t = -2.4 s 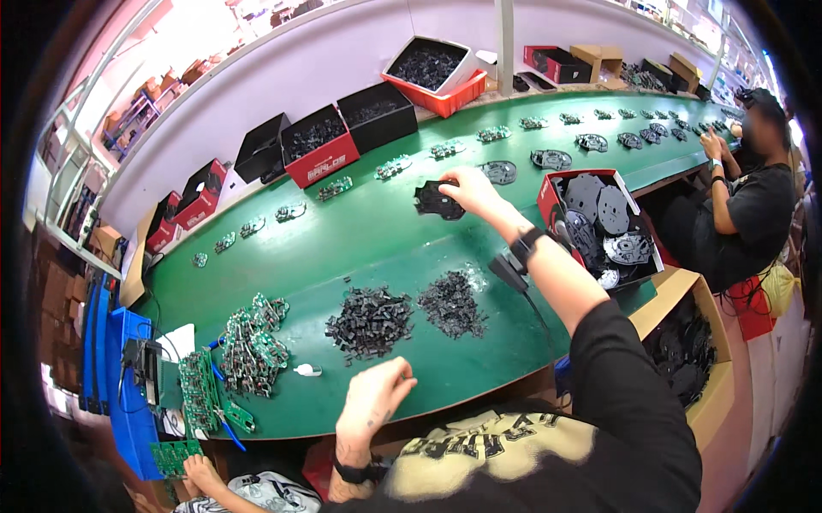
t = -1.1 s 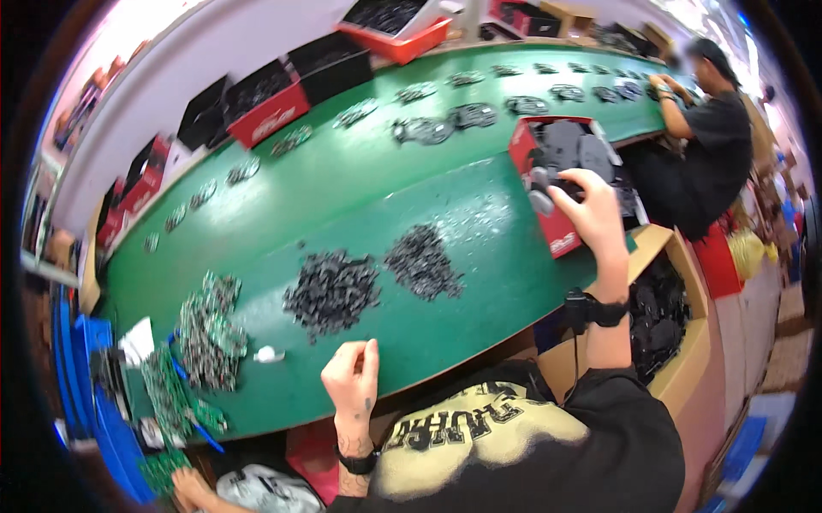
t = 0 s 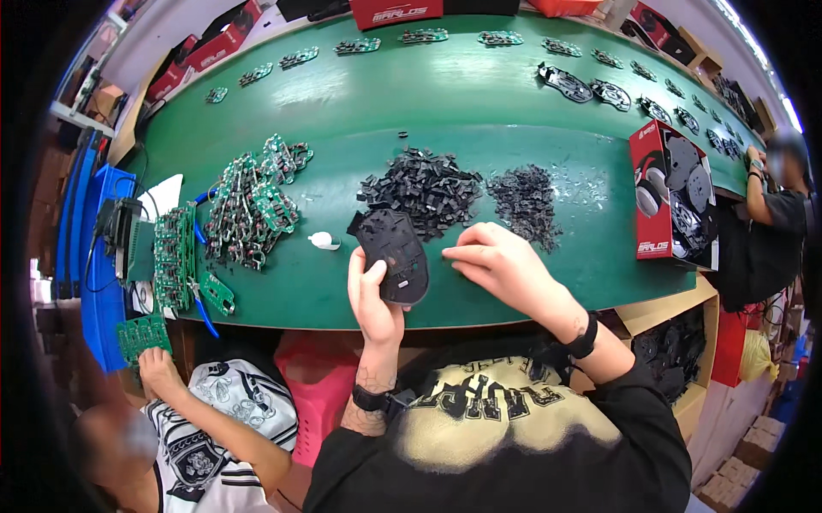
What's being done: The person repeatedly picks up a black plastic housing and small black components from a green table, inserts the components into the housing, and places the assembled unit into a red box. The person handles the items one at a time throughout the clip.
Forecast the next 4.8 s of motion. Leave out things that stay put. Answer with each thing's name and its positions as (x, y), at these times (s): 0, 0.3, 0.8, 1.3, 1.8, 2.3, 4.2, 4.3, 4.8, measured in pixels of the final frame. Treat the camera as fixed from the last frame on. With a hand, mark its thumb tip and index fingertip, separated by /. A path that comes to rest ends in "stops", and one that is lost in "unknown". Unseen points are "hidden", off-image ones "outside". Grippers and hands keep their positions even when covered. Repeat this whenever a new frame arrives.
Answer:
black plastic mouse housing: (392, 254) (410, 255) (436, 254) (432, 253) (432, 252) (427, 245) (555, 86) stops
left hand: (376, 261)/(378, 238) (399, 263)/(393, 233) (428, 258)/(405, 228) (428, 260)/(402, 229) (425, 253)/(402, 220) (420, 250)/(394, 220) (547, 77)/(537, 55) (614, 104)/(612, 87) (681, 237)/(679, 201)
right hand: (462, 264)/(457, 253) (461, 257)/(459, 249) (474, 274)/(468, 266) (465, 270)/(464, 262) (456, 266)/(466, 254) (468, 223)/(471, 216) unknown

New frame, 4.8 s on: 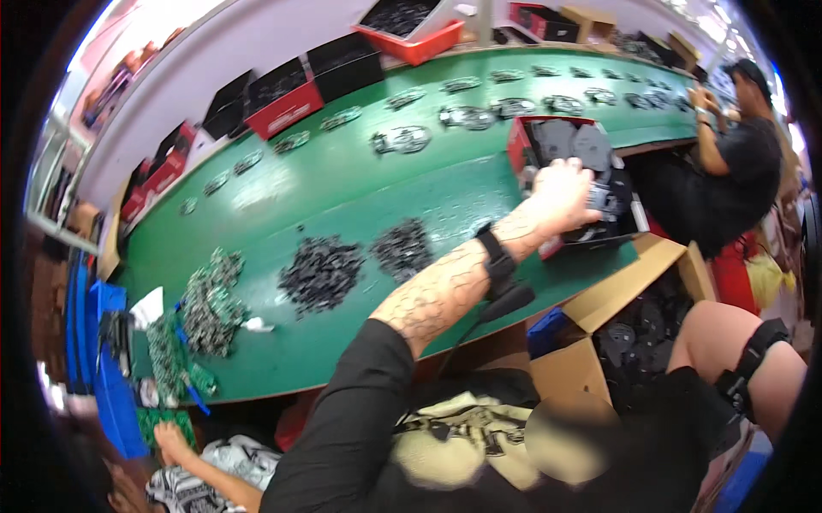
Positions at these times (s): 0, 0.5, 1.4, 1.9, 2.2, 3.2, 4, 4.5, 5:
black plastic mouse housing: (582, 201) (489, 182) (335, 326) (336, 326) (340, 324) (340, 332) (348, 329) (335, 331) (326, 327)
left hand: (593, 216)/(578, 182) (499, 185)/(489, 169) (342, 323)/(348, 313) (340, 324)/(344, 315) (341, 323)/(343, 314) (347, 322)/(345, 302) (354, 322)/(350, 303) (341, 322)/(335, 305) (327, 322)/(325, 301)
right hand: (696, 496)/(692, 505) (665, 259)/(636, 194) (454, 264)/(456, 258) (455, 268)/(450, 257) (462, 259)/(460, 249) (386, 335)/(378, 328) (388, 336)/(383, 329) (364, 329)/(369, 316) (316, 218)/(314, 214)

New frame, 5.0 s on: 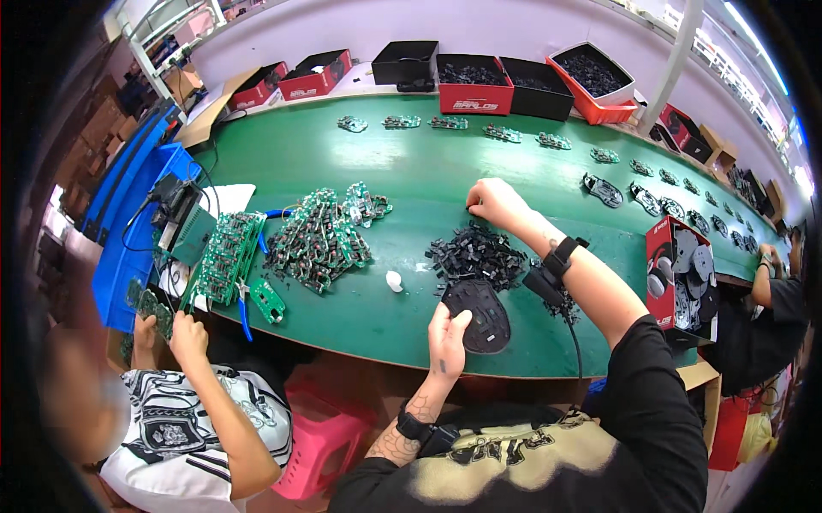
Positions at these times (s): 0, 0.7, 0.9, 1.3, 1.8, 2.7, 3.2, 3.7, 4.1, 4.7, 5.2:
black plastic mouse housing: (478, 315) (517, 304) (531, 307) (563, 318) (583, 264) (591, 197) stops
black plastic mouse housing: hidden hidden hidden hidden hidden (673, 242) (674, 266) (493, 324) (498, 316) stops
small black plastic component: (467, 209) (540, 288) (545, 298) hidden hidden hidden hidden hidden hidden hidden hidden
left hand: (465, 311)/(469, 291) (506, 313)/(479, 273) (519, 315)/(496, 278) (546, 327)/(539, 290) (556, 249)/(547, 225) (661, 288)/(658, 273) (676, 264)/(678, 238) (492, 310)/(487, 294) (492, 307)/(488, 288) (497, 307)/(492, 290) (499, 308)/(495, 291)
right hand: (472, 211)/(469, 206) (542, 296)/(539, 285) (548, 306)/(549, 297) (561, 319)/(553, 302) (615, 312)/(615, 304) (609, 333)/(613, 320) (613, 324)/(613, 318) (579, 322)/(581, 315) (577, 314)/(579, 308) (533, 336)/(529, 329) (529, 341)/(527, 334)

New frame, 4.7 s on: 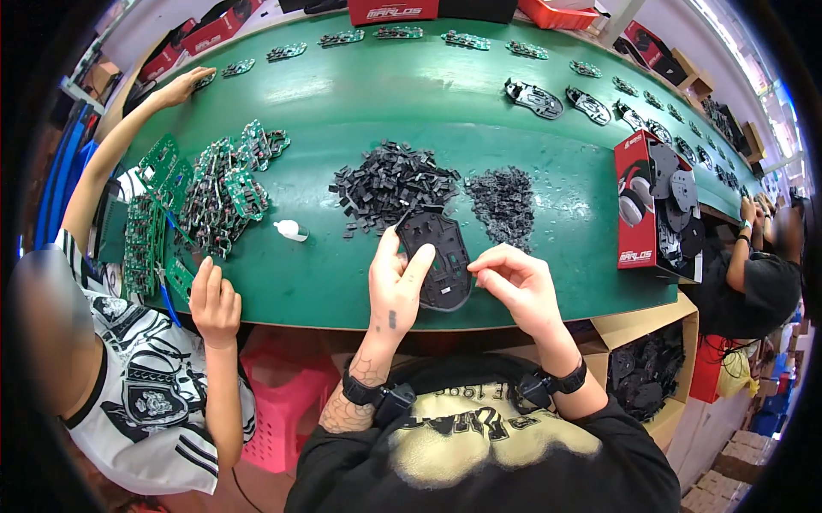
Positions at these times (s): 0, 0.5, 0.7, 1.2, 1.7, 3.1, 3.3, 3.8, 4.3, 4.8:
black plastic mouse housing: (435, 260) (438, 259) (441, 262) (438, 260) (427, 260) (445, 256) (455, 255) (490, 259) stops
left hand: (429, 244)/(423, 222) (433, 245)/(427, 223) (435, 248)/(427, 226) (434, 248)/(426, 223) (422, 246)/(414, 226) (443, 253)/(415, 218) (454, 253)/(427, 216) (482, 252)/(462, 207) stops
right hand: (480, 277)/(474, 269) (475, 284)/(473, 275) (474, 286)/(473, 276) (469, 280)/(471, 271) (454, 276)/(465, 261) (475, 251)/(482, 249) (473, 257)/(484, 252) (501, 264)/(500, 250) (523, 254)/(535, 236) (510, 265)/(515, 258)

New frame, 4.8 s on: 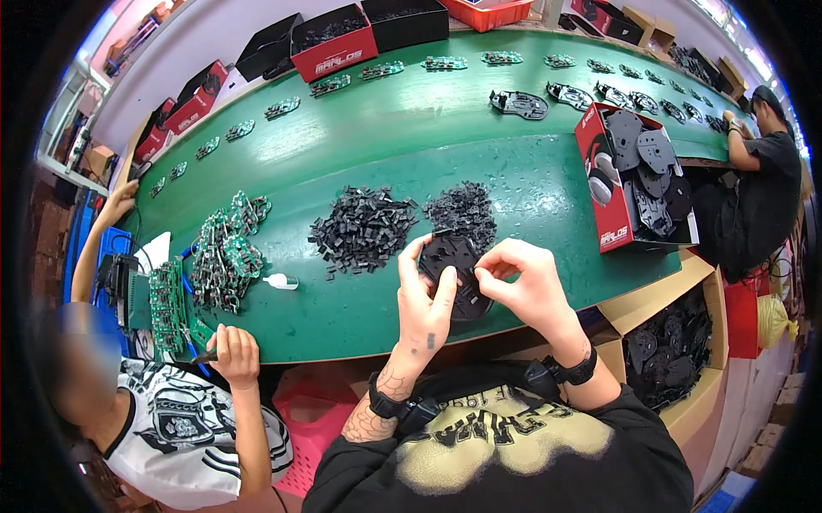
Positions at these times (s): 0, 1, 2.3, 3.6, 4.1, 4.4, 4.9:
black plastic mouse housing: (456, 274) (487, 224) (490, 103) stops
black plastic mouse housing: hidden hidden (680, 189) (400, 302) (405, 301) (400, 304) (389, 295)
left hand: (451, 272)/(427, 238) (462, 199)/(455, 176) (663, 182)/(683, 158) (387, 286)/(378, 263) (393, 286)/(384, 266) (390, 287)/(381, 267) (370, 283)/(357, 261)
right hand: (479, 278)/(483, 270) (515, 224)/(513, 210) (510, 262)/(509, 247) (442, 315)/(436, 306) (438, 316)/(436, 308) (432, 318)/(435, 308) (426, 200)/(429, 194)

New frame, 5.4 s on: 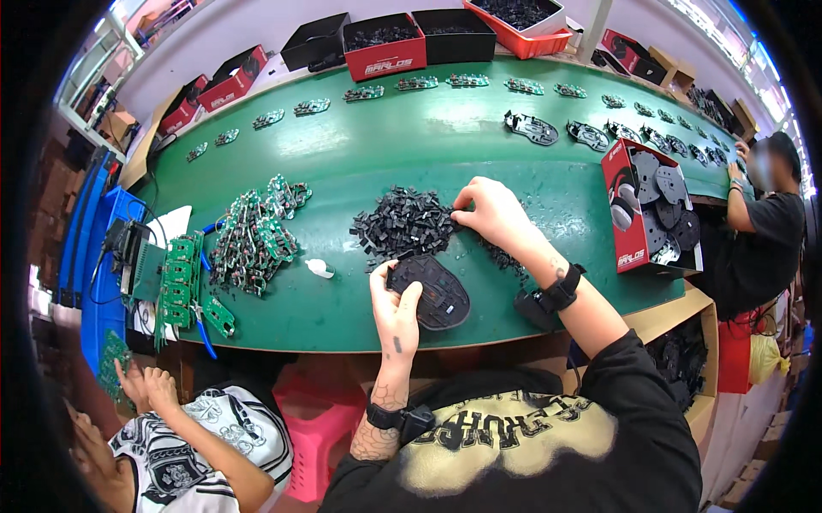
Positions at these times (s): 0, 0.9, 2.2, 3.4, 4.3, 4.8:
black plastic mouse housing: (430, 291) (478, 277) (473, 113) (506, 113) stops
black plastic mouse housing: hidden hidden hidden (573, 148) (449, 279) (429, 271)
left hand: (416, 285)/(397, 262) (473, 284)/(449, 244) (453, 112)/(429, 110) (576, 187)/(570, 172) (445, 306)/(453, 297) (433, 299)/(441, 288)
right hand: (460, 215)/(464, 211) (493, 269)/(494, 260) (548, 260)/(550, 257) (566, 255)/(563, 245) (476, 301)/(477, 293) (464, 246)/(461, 227)

